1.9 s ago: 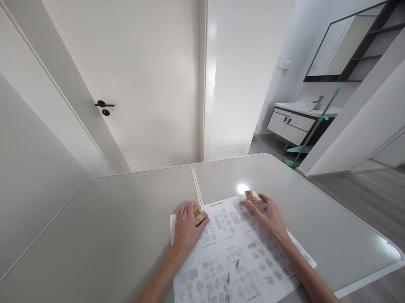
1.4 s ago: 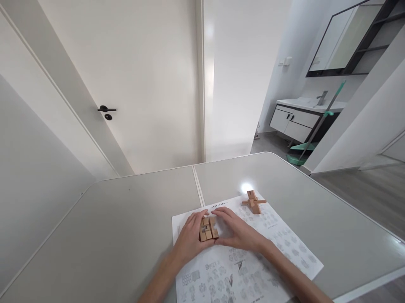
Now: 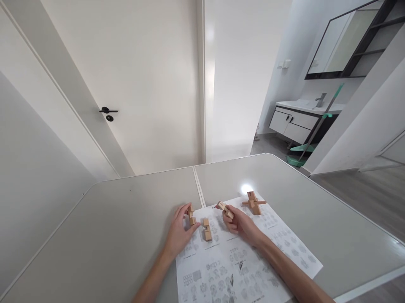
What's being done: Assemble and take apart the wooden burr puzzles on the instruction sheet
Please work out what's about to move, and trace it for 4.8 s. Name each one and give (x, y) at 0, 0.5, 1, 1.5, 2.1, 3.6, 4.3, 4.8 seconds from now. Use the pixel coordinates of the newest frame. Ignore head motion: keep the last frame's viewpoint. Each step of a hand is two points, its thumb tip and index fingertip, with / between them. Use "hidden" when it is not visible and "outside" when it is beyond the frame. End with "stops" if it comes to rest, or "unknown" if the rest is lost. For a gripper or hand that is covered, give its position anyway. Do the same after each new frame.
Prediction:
light notched wooden block: (191, 215) (201, 217) (204, 221) (206, 223) (208, 227) (204, 222) (210, 230) (208, 231)
light notched wooden block: (225, 210) (213, 214) (208, 218) (207, 222) (207, 221) (203, 217) (209, 224) (207, 222)
left hand: (197, 222)/(191, 204) (206, 227)/(201, 207) (212, 232)/(205, 210) (213, 233)/(206, 212) (214, 239)/(208, 216) (211, 232)/(203, 210) (218, 246)/(212, 219) (215, 239)/(208, 215)
right hand: (228, 204)/(222, 214) (219, 214)/(213, 218) (215, 220)/(209, 215) (214, 226)/(207, 220) (214, 222)/(211, 221) (217, 221)/(215, 216) (216, 229)/(214, 221) (214, 222)/(214, 228)

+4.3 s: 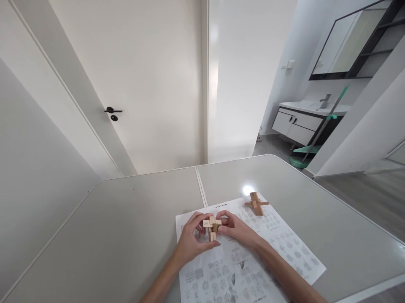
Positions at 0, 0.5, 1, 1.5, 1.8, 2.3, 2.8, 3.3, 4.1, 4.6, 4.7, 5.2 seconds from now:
light notched wooden block: (213, 229) (211, 230) (215, 213) (239, 198) stops
light notched wooden block: (215, 226) (211, 222) (216, 214) (240, 198) stops
light notched wooden block: (212, 223) (210, 221) (214, 212) (239, 197) stops
left hand: (221, 245)/(215, 218) (218, 239)/(211, 214) (212, 228)/(205, 207) (209, 220)/(208, 219) (210, 221)/(210, 222) (210, 222)/(212, 225) (210, 222)/(212, 224) (182, 206)/(183, 206) (179, 207)/(180, 207) (180, 208)/(182, 210) stops
right hand: (219, 229)/(217, 221) (217, 221)/(217, 228) (225, 208)/(222, 224) (239, 198)/(235, 205) (221, 212)/(223, 220) (216, 219)/(218, 225) (217, 218)/(218, 224) (217, 217)/(219, 224) (215, 220)/(218, 227) (214, 220)/(217, 228) (214, 220)/(218, 227) (230, 206)/(230, 215)

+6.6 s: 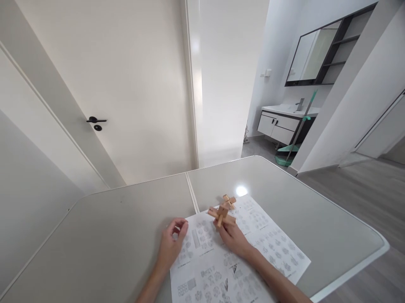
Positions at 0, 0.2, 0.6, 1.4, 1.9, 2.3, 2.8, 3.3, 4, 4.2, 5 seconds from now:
brown slotted wooden slat: (217, 222) (212, 226) (197, 227) (204, 229) (203, 226) (201, 228) (201, 235) (182, 219) (179, 225) (179, 226) (181, 228)
brown slotted wooden slat: (217, 225) (212, 230) (198, 232) (199, 232) (199, 226) (200, 219) (202, 218) (210, 210) (205, 222) (206, 222) (205, 226)
brown slotted wooden slat: (218, 227) (212, 231) (200, 234) (204, 234) (202, 229) (204, 221) (206, 220) (213, 212) (209, 223) (208, 223) (209, 228)
left hand: (188, 225)/(187, 226) (208, 250)/(200, 219) (205, 247)/(196, 218) (208, 247)/(199, 220) (203, 240)/(203, 229) (199, 231)/(196, 236) (202, 237)/(197, 241) (177, 219)/(178, 221) (171, 222)/(172, 228) (171, 223)/(172, 228) (178, 225)/(180, 226)

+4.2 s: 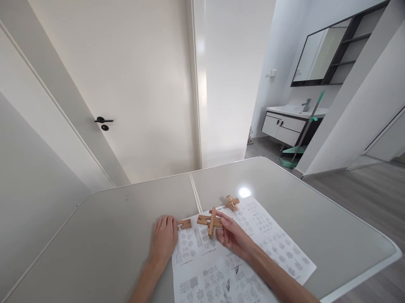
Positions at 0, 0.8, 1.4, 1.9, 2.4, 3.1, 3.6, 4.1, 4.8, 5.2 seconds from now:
brown slotted wooden slat: (209, 221) (208, 225) (207, 234) (206, 232) (206, 232) (207, 233) (207, 231) (207, 232) (207, 232) (201, 224)
brown slotted wooden slat: (212, 222) (212, 227) (209, 236) (216, 233) (218, 232) (219, 234) (220, 232) (221, 233) (222, 233) (225, 225)
left hand: (175, 221)/(176, 226) (182, 223)/(184, 224) (200, 228)/(204, 232) (199, 226)/(202, 231) (199, 226)/(202, 231) (199, 228)/(203, 233) (200, 226)/(201, 233) (200, 226)/(201, 233) (199, 226)/(200, 233) (193, 223)/(196, 227)
right hand: (222, 217)/(212, 213) (221, 220)/(211, 215) (217, 227)/(207, 222) (218, 227)/(210, 220) (218, 223)/(212, 220) (219, 224)/(214, 220) (219, 222)/(213, 218) (219, 223)/(214, 219) (219, 221)/(213, 221) (224, 215)/(221, 216)

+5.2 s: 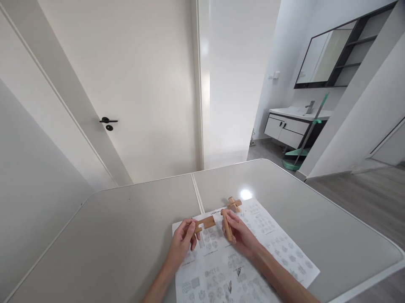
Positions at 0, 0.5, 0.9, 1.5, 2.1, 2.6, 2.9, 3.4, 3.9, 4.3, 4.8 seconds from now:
light notched wooden block: (235, 204) (235, 204) (235, 204) (235, 204) (235, 204) (235, 204) (235, 204) (235, 203) (209, 234) stops
light notched wooden block: (235, 204) (235, 204) (235, 204) (235, 204) (235, 204) (235, 204) (235, 204) (235, 203) (207, 231) stops
light notched wooden block: (235, 204) (235, 204) (235, 204) (235, 204) (235, 204) (235, 204) (235, 204) (236, 203) (210, 234) (209, 240) (207, 236)
brown slotted wooden slat: (185, 228) (185, 228) (185, 228) (187, 227) (192, 225) (184, 221) (179, 220) stops
brown slotted wooden slat: (204, 224) (206, 229) (205, 229) (202, 230) (196, 237) (191, 227) (185, 226) stops
brown slotted wooden slat: (227, 226) (213, 234) (210, 236) (212, 234) (202, 245) (193, 234) (182, 232) stops
left hand: (196, 223)/(198, 227) (201, 231)/(201, 231) (201, 234)/(200, 235) (177, 221)/(176, 223) (199, 235)/(197, 225) (188, 240)/(198, 223) (199, 248)/(207, 240) (210, 259)/(207, 268) (208, 237)/(209, 225) (211, 245)/(213, 229) (211, 247)/(208, 224)
right hand: (227, 216)/(223, 217) (215, 227)/(214, 223) (217, 228)/(214, 225) (215, 232)/(211, 222) (212, 241)/(204, 230) (216, 230)/(212, 226) (219, 219)/(219, 222) (234, 203)/(231, 207) (210, 244)/(222, 258) (211, 250)/(207, 256) (211, 244)/(215, 241)

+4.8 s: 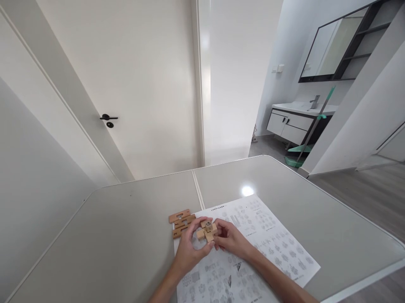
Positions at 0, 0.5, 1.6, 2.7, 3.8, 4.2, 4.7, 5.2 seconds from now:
light notched wooden block: (208, 231) (208, 230) (205, 227) (203, 226) (198, 227) stops
light notched wooden block: (208, 228) (208, 225) (217, 218) (217, 237) (214, 222) (211, 224) stops
light notched wooden block: (207, 231) (206, 227) (210, 219) (215, 227) (204, 228) stops
left hand: (211, 242)/(208, 220) (210, 242)/(204, 218) (208, 237)/(204, 217) (204, 228)/(207, 236) (199, 231)/(195, 239) (203, 232)/(195, 244) (195, 225)/(193, 239) (197, 226)/(195, 234)
right hand: (211, 239)/(214, 237) (213, 238)/(205, 220) (218, 218)/(213, 219) (224, 237)/(209, 219) (214, 229)/(216, 229) (212, 231)/(214, 231) (211, 238)/(211, 230) (214, 233)/(212, 227)

